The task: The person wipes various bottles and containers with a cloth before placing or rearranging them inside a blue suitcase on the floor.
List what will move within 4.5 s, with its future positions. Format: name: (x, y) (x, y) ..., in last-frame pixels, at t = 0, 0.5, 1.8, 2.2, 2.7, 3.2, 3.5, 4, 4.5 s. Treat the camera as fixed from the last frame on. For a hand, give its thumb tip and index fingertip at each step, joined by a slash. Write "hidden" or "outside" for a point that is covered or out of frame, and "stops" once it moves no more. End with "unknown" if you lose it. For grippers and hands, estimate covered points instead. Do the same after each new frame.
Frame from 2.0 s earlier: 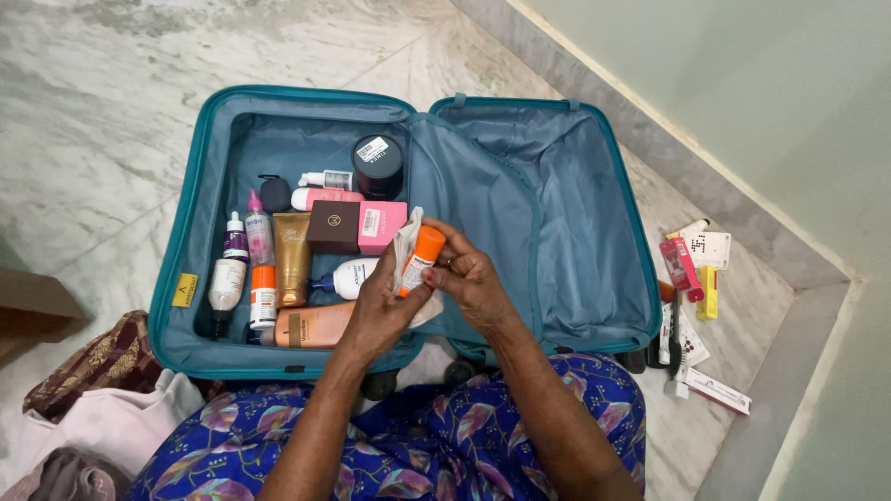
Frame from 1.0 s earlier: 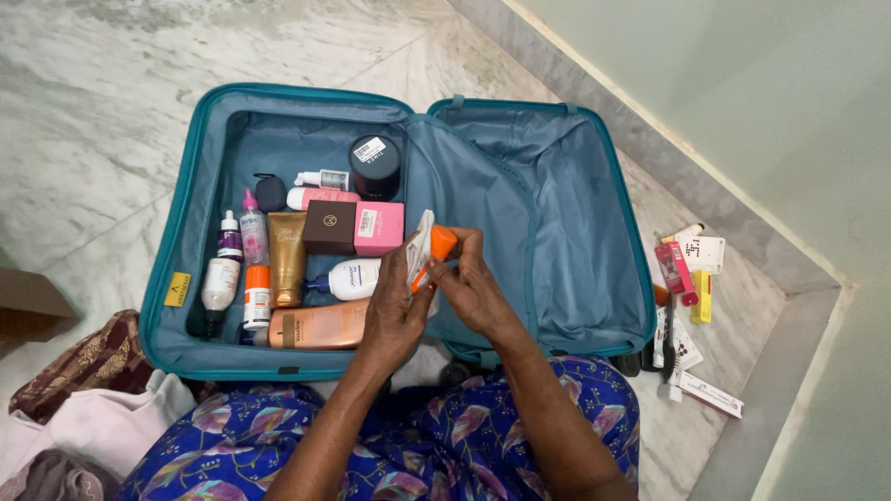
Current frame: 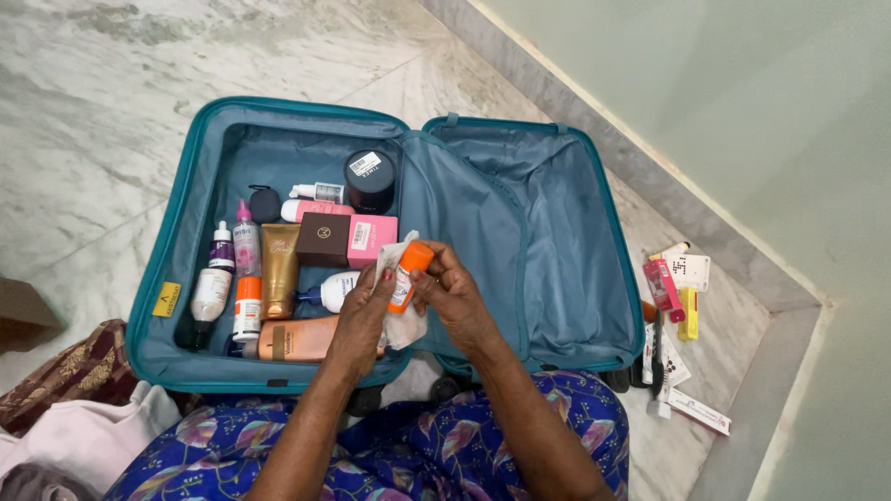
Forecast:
orange and white stick tube: (408, 276) (429, 259) (417, 265) (432, 257) (426, 259) (411, 270) (399, 278) (405, 273) (441, 245)
white wiping cloth: (397, 295) (414, 261) (401, 272) (414, 264) (410, 289) (386, 283) (384, 279) (383, 283) (414, 265)
left hand: (391, 273)/(408, 262) (418, 290)/(414, 249) (428, 293)/(404, 231) (431, 301)/(419, 239) (392, 272)/(407, 248) (361, 272)/(388, 259) (363, 269)/(376, 252) (372, 266)/(371, 260) (416, 294)/(404, 250)
right hand: (415, 273)/(409, 248) (424, 271)/(417, 245) (423, 273)/(422, 234) (427, 271)/(423, 242) (432, 268)/(436, 240) (397, 289)/(413, 254) (388, 293)/(404, 259) (393, 292)/(411, 252) (431, 261)/(451, 221)

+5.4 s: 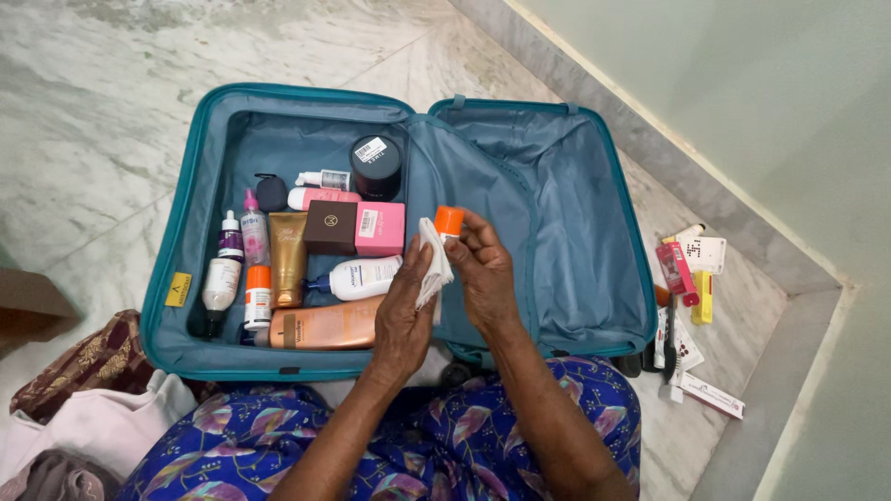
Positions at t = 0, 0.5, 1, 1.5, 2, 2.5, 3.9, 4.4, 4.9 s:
orange and white stick tube: (445, 231) (427, 253) (441, 242) (421, 251) (426, 249) (443, 231) (420, 247) (415, 266) (438, 255)
white wiping cloth: (432, 264) (410, 254) (425, 264) (403, 255) (410, 253) (432, 265) (407, 247) (395, 250) (422, 247)
left hand: (434, 288)/(429, 243) (416, 274)/(401, 230) (429, 286)/(416, 242) (410, 274)/(394, 233) (412, 279)/(398, 231) (434, 288)/(422, 242) (408, 271)/(398, 227) (395, 262)/(405, 235) (407, 282)/(423, 232)
right hand: (449, 243)/(450, 214) (437, 248)/(422, 226) (440, 247)/(442, 213) (426, 258)/(421, 229) (420, 266)/(421, 228) (447, 243)/(453, 215) (422, 265)/(416, 229) (419, 273)/(411, 239) (450, 256)/(431, 227)

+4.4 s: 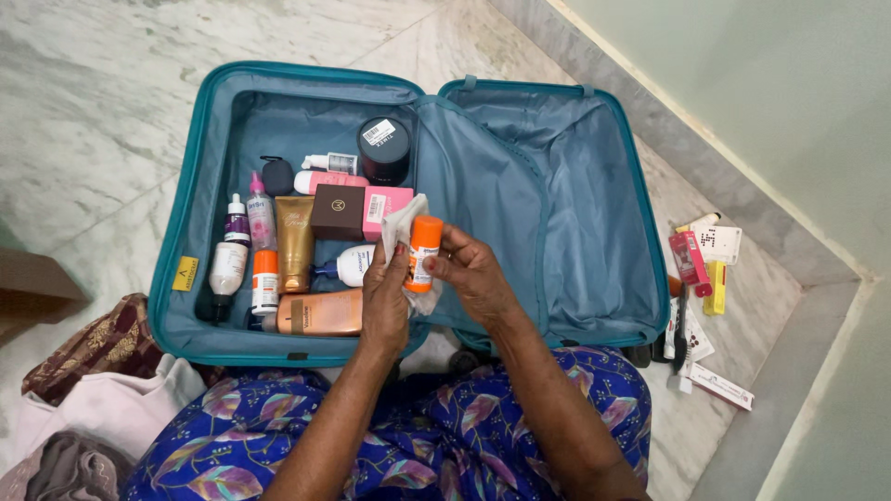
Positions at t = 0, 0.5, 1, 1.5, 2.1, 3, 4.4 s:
orange and white stick tube: (422, 253) (445, 242) (457, 217) (459, 241) (470, 233) (468, 237) (437, 242)
white wiping cloth: (401, 237) (429, 234) (443, 238) (413, 259) (414, 262) (415, 255) (399, 241)
left hand: (401, 249)/(411, 221) (413, 269)/(431, 218) (423, 269)/(445, 230) (392, 244)/(386, 211) (407, 273)/(417, 244) (378, 287)/(405, 227) (399, 250)/(400, 227)
right hand: (426, 261)/(418, 226) (457, 243)/(438, 213) (448, 245)/(442, 209) (469, 238)/(455, 211) (473, 231)/(464, 209) (481, 238)/(454, 211) (448, 244)/(430, 220)

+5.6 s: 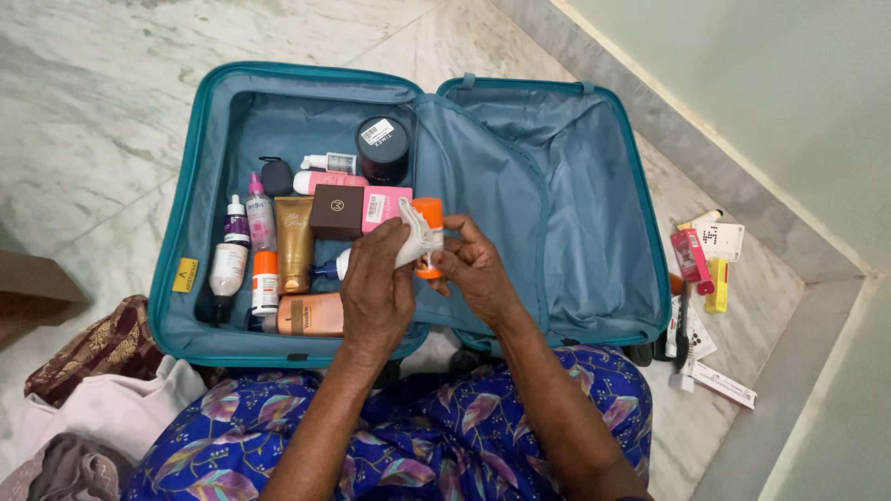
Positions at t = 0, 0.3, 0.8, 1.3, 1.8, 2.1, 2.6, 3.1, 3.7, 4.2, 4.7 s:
orange and white stick tube: (429, 237) (437, 230) (454, 211) (430, 236) (451, 217) (457, 210) (431, 247) (441, 240) (444, 232) (438, 220) (434, 239)
white wiping cloth: (414, 235) (423, 236) (434, 247) (418, 238) (435, 236) (446, 242) (404, 241) (410, 250) (409, 249) (422, 234) (405, 226)
left hand: (405, 258)/(404, 227) (410, 259)/(420, 219) (424, 270)/(446, 240) (408, 263)/(420, 226) (423, 271)/(425, 224) (438, 273)/(445, 234) (407, 257)/(411, 217) (408, 249)/(414, 224) (403, 245)/(409, 222) (426, 260)/(413, 215) (400, 252)/(402, 212)
right hand: (434, 252)/(428, 226) (436, 255)/(424, 230) (459, 228)/(459, 197) (431, 258)/(425, 217) (451, 235)/(445, 203) (464, 234)/(455, 203) (439, 259)/(432, 215) (431, 261)/(445, 216) (430, 254)/(445, 215) (436, 241)/(446, 197) (422, 255)/(428, 216)

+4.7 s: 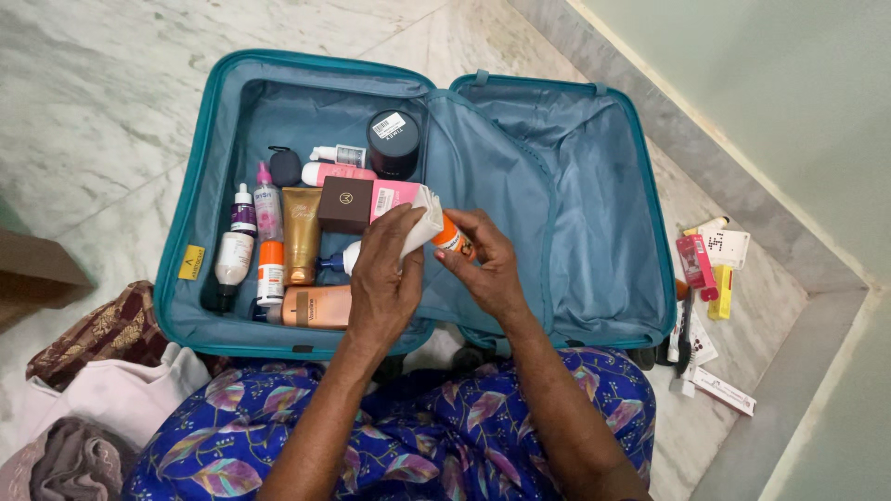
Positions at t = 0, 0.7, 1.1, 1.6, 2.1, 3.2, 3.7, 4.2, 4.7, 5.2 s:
orange and white stick tube: (450, 237) (441, 255) (444, 257) (411, 213) (296, 152) (245, 159) (278, 176) stops
white wiping cloth: (422, 223) (420, 215) (433, 220) (380, 223) (167, 242) (178, 242) (193, 249) (339, 237) (527, 298) (539, 302)
left hand: (416, 248)/(419, 208) (422, 249)/(427, 208) (434, 252)/(442, 215) (385, 229)/(378, 206) (157, 256)/(115, 256) (168, 256)/(137, 248) (187, 257)/(155, 253) (332, 245)/(313, 222) (521, 302)/(528, 287) (529, 311)/(536, 293)
right hand: (436, 252)/(444, 213) (447, 244)/(439, 213) (447, 242)/(463, 192) (407, 223)/(426, 172) (287, 154)/(302, 114) (241, 154)/(252, 129) (276, 181)/(274, 155) (496, 272)/(496, 220) (726, 330)/(739, 328) (696, 288)/(726, 277)

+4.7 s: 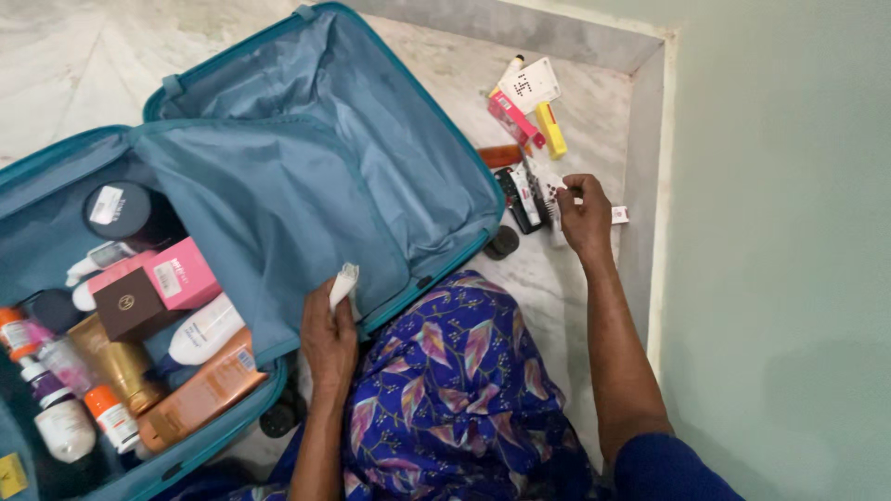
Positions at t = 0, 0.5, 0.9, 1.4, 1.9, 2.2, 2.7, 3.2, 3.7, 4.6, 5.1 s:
white wiping cloth: (344, 288) (365, 280) (363, 281) (296, 254) (207, 342) (192, 363) (193, 366) (150, 397) (209, 370) (251, 377) (259, 374)
pink cosmetic box with heart tab: (515, 121) (528, 126) (538, 113) (386, 207) (191, 266) (183, 300) (201, 309) (199, 356) (207, 306) (213, 293) (225, 298)
left hand: (341, 296)/(338, 278) (362, 295)/(357, 274) (359, 292)/(354, 273) (288, 266)/(275, 238) (223, 336)/(165, 293) (206, 359)/(147, 327) (175, 373)/(158, 337) (132, 411)/(115, 372) (225, 371)/(157, 352) (256, 378)/(219, 336) (280, 376)/(230, 342)
right hand: (558, 188)/(567, 180) (533, 155)/(551, 128) (543, 136)/(551, 130) (405, 173)/(401, 157) (200, 259)/(183, 229) (199, 316)/(156, 311) (210, 307)/(173, 301) (194, 394)/(160, 330) (218, 308)/(179, 308) (228, 288)/(186, 236) (243, 287)/(195, 232)

